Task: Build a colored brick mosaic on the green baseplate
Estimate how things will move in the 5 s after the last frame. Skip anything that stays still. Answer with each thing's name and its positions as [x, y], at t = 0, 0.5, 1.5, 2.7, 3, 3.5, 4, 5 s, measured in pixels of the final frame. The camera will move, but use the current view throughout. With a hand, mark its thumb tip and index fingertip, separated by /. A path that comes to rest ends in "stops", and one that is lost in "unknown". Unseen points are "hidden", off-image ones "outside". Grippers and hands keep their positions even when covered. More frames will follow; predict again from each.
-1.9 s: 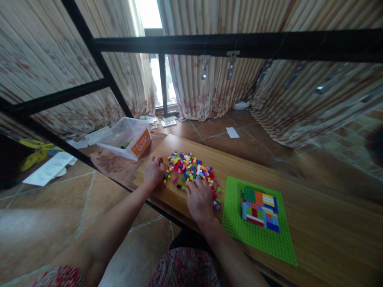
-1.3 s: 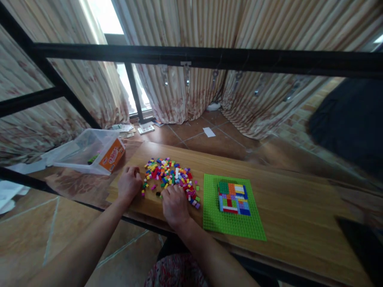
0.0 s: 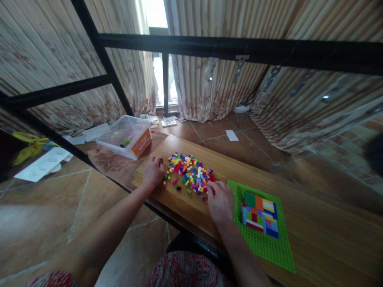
right hand: [209, 186]/[205, 186] [206, 205]/[201, 206] [207, 200]/[202, 190] [205, 223]/[200, 220] [205, 213]/[201, 211] [199, 197]/[197, 200] [250, 216]/[242, 208] [278, 212]/[272, 210]

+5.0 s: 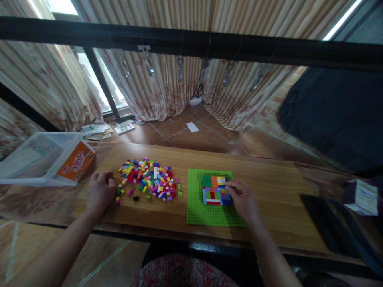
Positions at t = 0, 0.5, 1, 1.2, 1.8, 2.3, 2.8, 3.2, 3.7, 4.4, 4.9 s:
small purple brick: hidden hidden hidden hidden hidden hidden hidden hidden [168, 201] [213, 207] [231, 194]
right hand: [227, 186]/[224, 185] [226, 186]/[225, 185] [225, 186]/[225, 185] [225, 186]/[225, 185] [226, 186]/[224, 184] [226, 185]/[225, 183] [232, 197]/[233, 193] [207, 203]/[206, 197] [170, 201]/[168, 201] [216, 207]/[213, 205] [232, 193]/[232, 192]

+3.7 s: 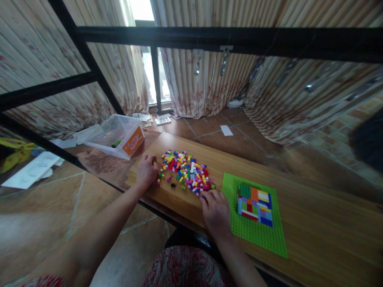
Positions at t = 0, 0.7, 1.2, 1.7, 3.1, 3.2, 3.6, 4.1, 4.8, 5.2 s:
small purple brick: [201, 195] [250, 218] [274, 212] [270, 210] [270, 209] [270, 209] [270, 209] [270, 208] hidden hidden
right hand: [203, 196]/[201, 195] [255, 219]/[250, 216] [277, 212]/[275, 211] [271, 212]/[269, 211] [271, 208]/[272, 208] [270, 208]/[271, 208] [271, 208]/[272, 209] [271, 207]/[270, 207] [264, 216]/[270, 206] [273, 206]/[274, 197]

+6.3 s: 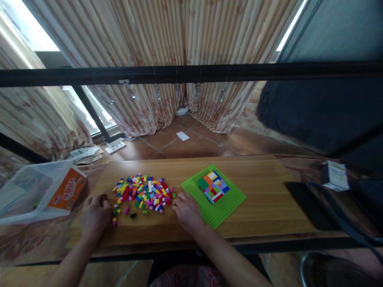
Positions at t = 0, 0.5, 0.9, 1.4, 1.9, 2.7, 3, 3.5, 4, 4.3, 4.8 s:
green baseplate with brick mosaic: [214, 193] [214, 193] [214, 193] [214, 193] [214, 193] [214, 193] [212, 193] [211, 195] [222, 202] [209, 203] [194, 205]
right hand: [173, 206]/[173, 208] [221, 191]/[216, 188] [232, 186]/[228, 183] [227, 185]/[224, 182] [227, 184]/[226, 185] [227, 184]/[226, 186] [232, 184]/[230, 182] [222, 182]/[221, 179] [221, 183]/[216, 183] [206, 183]/[201, 185] [184, 185]/[179, 183]

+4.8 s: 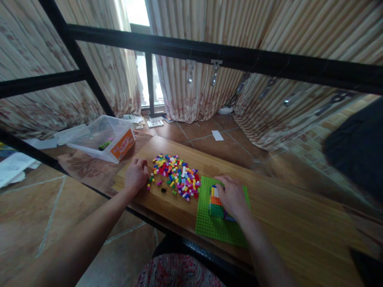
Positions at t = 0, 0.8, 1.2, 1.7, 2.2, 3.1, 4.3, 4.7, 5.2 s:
green baseplate with brick mosaic: [223, 209] [232, 209] stops
red brick: hidden [211, 171] [255, 207] [232, 194] [227, 194] [225, 192] hidden hidden [231, 192]
right hand: [217, 184]/[212, 180] [209, 173]/[207, 174] [253, 206]/[252, 206] [233, 196]/[229, 192] [228, 198]/[224, 193] [226, 194]/[220, 193] [211, 198]/[215, 184] [218, 196]/[223, 183] [195, 198]/[194, 196]

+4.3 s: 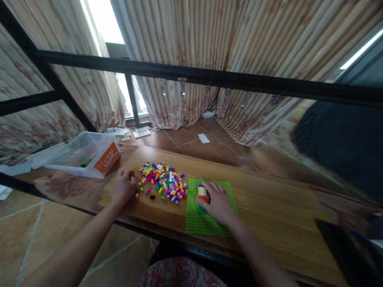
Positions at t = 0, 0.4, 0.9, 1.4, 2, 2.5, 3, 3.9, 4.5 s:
small red brick: hidden hidden [185, 198] [188, 197] [226, 190] [221, 187] [222, 190] stops
right hand: [198, 198]/[201, 184] [205, 195]/[209, 182] [184, 200]/[183, 198] [190, 199]/[186, 194] [227, 192]/[225, 192] [221, 188]/[215, 187] [224, 185]/[223, 182] [217, 184]/[215, 185] [222, 188]/[218, 186]

